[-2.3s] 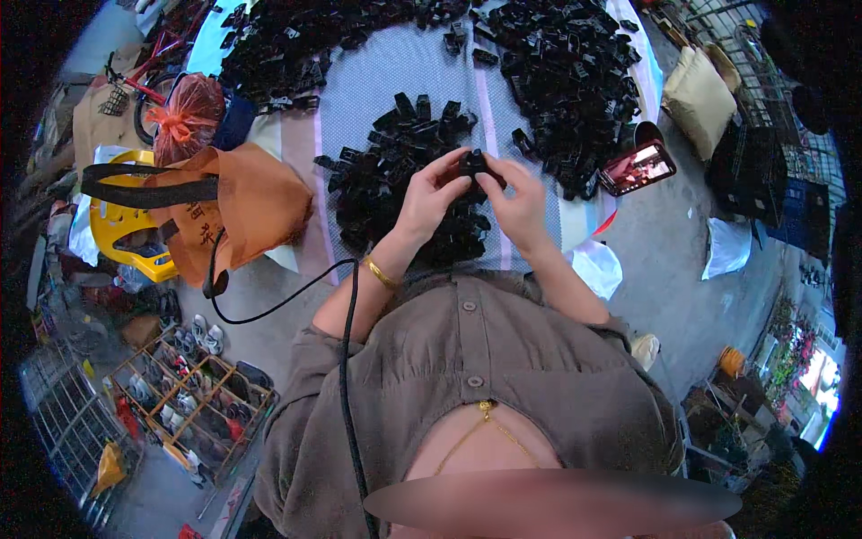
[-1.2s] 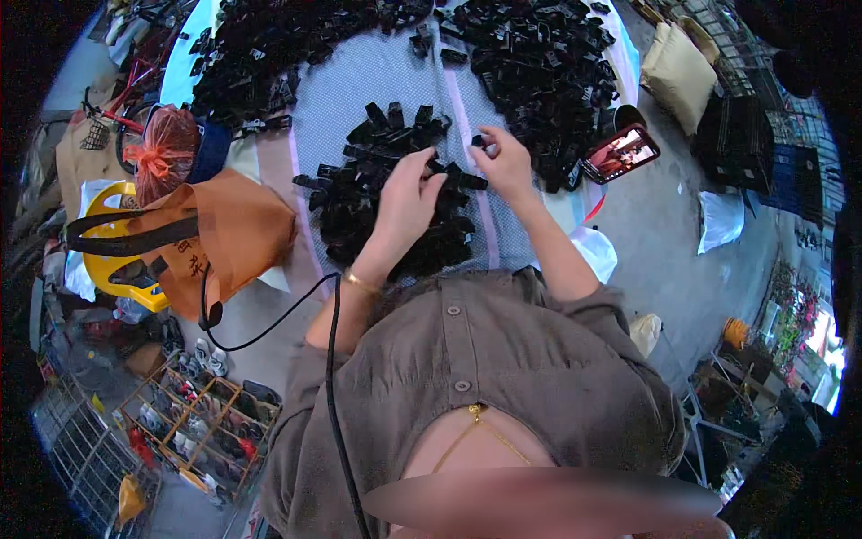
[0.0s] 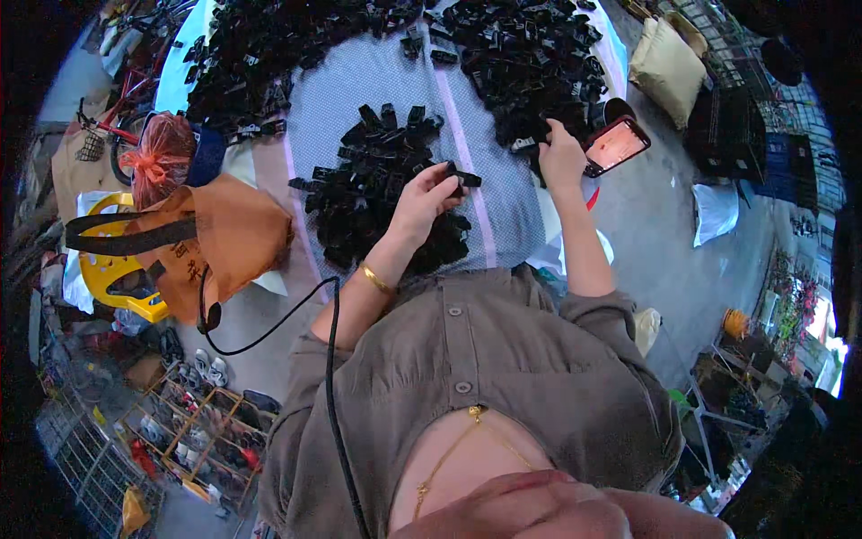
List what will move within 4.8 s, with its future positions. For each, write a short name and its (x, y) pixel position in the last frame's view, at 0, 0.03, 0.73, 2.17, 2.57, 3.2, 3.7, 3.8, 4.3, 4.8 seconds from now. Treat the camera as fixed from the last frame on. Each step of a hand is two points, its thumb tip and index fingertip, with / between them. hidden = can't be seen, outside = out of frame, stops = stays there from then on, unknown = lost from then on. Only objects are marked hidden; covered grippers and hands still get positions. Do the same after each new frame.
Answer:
small black plastic clip: (450, 171) (450, 172) (456, 164) (412, 158) hidden hidden hidden hidden hidden hidden
small black plastic clip: (548, 132) (546, 133) (471, 168) (428, 166) hidden hidden hidden hidden hidden hidden
small black plastic clip: (443, 57) (443, 57) (443, 57) (443, 57) (439, 56) (394, 66) (417, 152) (415, 162) (419, 176) hidden
left hand: (453, 180)/(456, 170) (453, 180)/(456, 170) (450, 173)/(453, 154) (414, 161)/(414, 148) (401, 180)/(391, 168) (391, 149)/(374, 119) (408, 174)/(402, 153) (406, 174)/(403, 158) (409, 173)/(409, 157) (417, 203)/(405, 182)
right hand: (545, 142)/(550, 123) (545, 142)/(549, 123) (481, 170)/(475, 157) (427, 177)/(432, 141) (443, 66)/(441, 48) (391, 82)/(398, 74) (428, 166)/(422, 151) (427, 176)/(421, 153) (420, 185)/(417, 163) (408, 32)/(415, 5)

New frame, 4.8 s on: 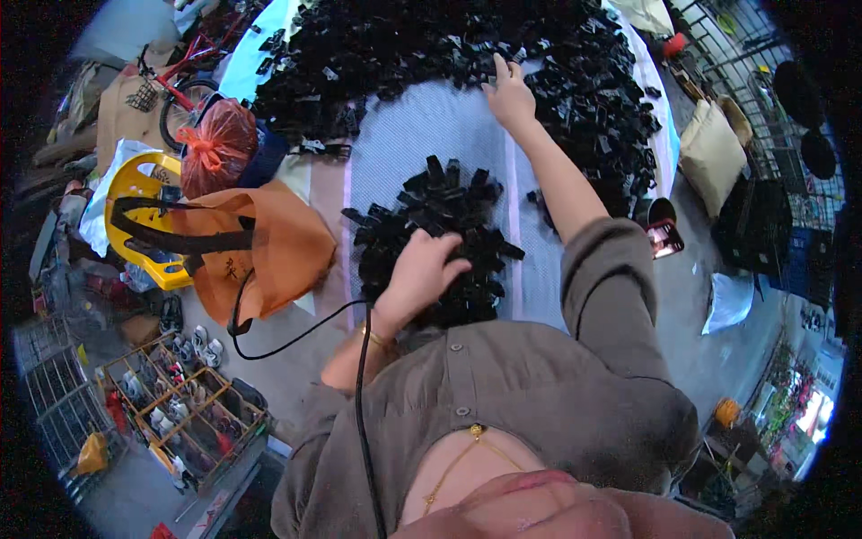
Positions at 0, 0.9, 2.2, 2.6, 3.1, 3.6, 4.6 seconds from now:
small black plastic clip: hidden (472, 205) (439, 307) (444, 295) (435, 269) hidden hidden
small black plastic clip: hidden (505, 178) (449, 322) hidden hidden hidden hidden
small black plastic clip: hidden hidden hidden hidden (477, 83) (483, 118) (503, 238)
left hand: (465, 266)/(458, 243) (463, 200)/(474, 195) (442, 282)/(452, 300) (455, 293)/(458, 294) (442, 283)/(439, 260) (448, 230)/(443, 214) (487, 279)/(487, 262)
right hand: (487, 88)/(499, 63) (500, 193)/(500, 173) (463, 316)/(449, 296) (462, 309)/(447, 282) (471, 95)/(486, 69) (479, 119)/(491, 108) (520, 227)/(498, 232)

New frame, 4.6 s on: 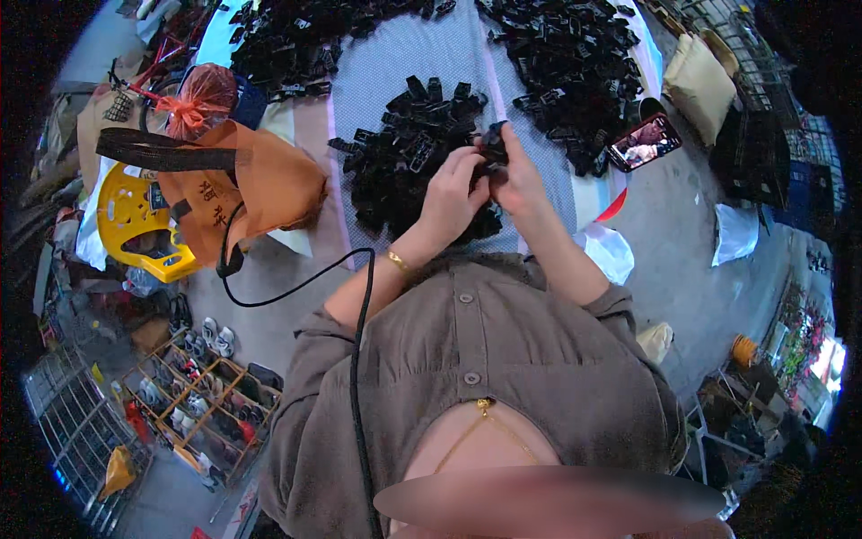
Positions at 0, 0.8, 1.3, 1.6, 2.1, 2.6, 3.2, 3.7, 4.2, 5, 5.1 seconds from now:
small black plastic clip: (493, 141) (465, 162) (457, 165) (459, 171) (454, 188) hidden hidden hidden hidden hidden hidden
small black plastic clip: hidden (536, 143) (536, 143) (536, 143) (536, 143) (536, 143) (536, 143) (527, 141) (532, 141) (463, 195) (466, 203)
left hand: (483, 179)/(480, 159) (446, 163)/(459, 156) (446, 176)/(446, 154) (448, 183)/(452, 161) (444, 181)/(449, 169) (424, 182)/(417, 158) (452, 181)/(449, 160) (458, 182)/(461, 169) (448, 179)/(451, 167) (457, 212)/(458, 190) (451, 212)/(453, 194)
right hand: (509, 128)/(487, 137) (489, 166)/(484, 143) (468, 174)/(474, 145) (461, 190)/(469, 160) (457, 205)/(466, 164) (533, 122)/(537, 109) (556, 140)/(558, 124) (540, 148)/(539, 130) (527, 157)/(531, 137) (470, 206)/(471, 187) (468, 215)/(468, 195)

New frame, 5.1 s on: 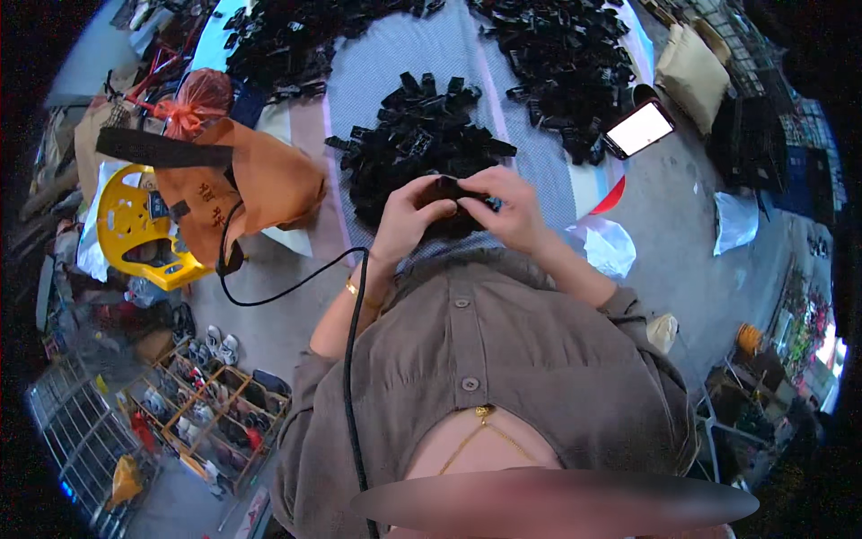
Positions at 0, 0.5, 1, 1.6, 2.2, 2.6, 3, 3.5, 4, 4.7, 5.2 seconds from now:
small black plastic clip: hidden hidden hidden hidden (362, 33) (409, 47) (407, 42) (416, 62) (420, 138) (436, 207) hidden
small black plastic clip: hidden hidden hidden hidden hidden hidden (426, 15) (455, 48) (471, 130) (447, 213) hidden
left hand: (450, 203)/(452, 185) (434, 182)/(441, 169) (405, 179)/(395, 159) (422, 196)/(397, 164) (432, 203)/(402, 172) (415, 171)/(399, 155) (419, 60)/(412, 44) (416, 62)/(416, 56) (404, 124)/(424, 128) (423, 183)/(448, 199) (437, 213)/(446, 219)
right hand: (468, 204)/(467, 185) (455, 198)/(458, 162) (347, 332)/(296, 291) (399, 65)/(380, 48) (372, 40)/(362, 22) (420, 35)/(410, 18) (437, 20)/(432, 6) (455, 41)/(457, 42) (464, 140)/(458, 113) (461, 204)/(429, 182) (449, 223)/(419, 199)

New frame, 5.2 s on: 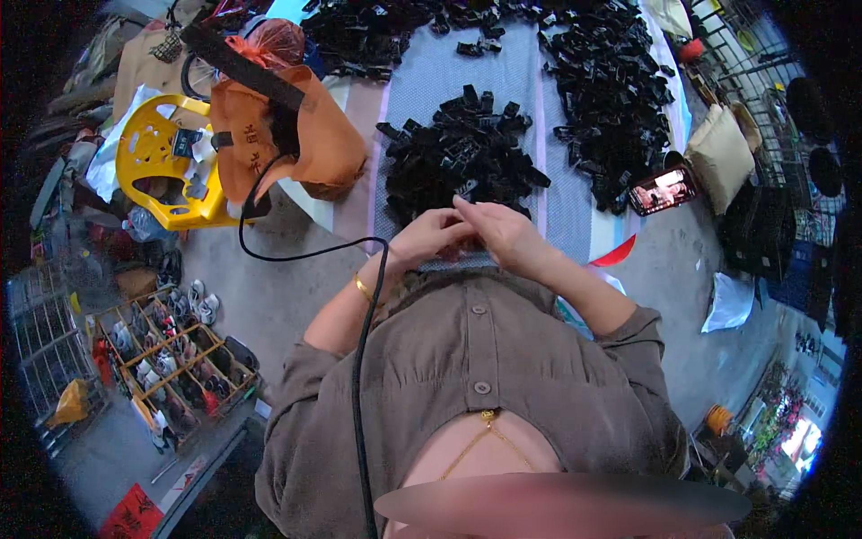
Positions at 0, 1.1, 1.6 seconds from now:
small black plastic clip: (490, 46) (503, 66) (492, 149)
left hand: (470, 217)/(475, 226) (471, 188)/(463, 157) (480, 147)/(485, 135)
right hand: (480, 229)/(462, 197) (504, 77)/(513, 60) (487, 164)/(498, 137)

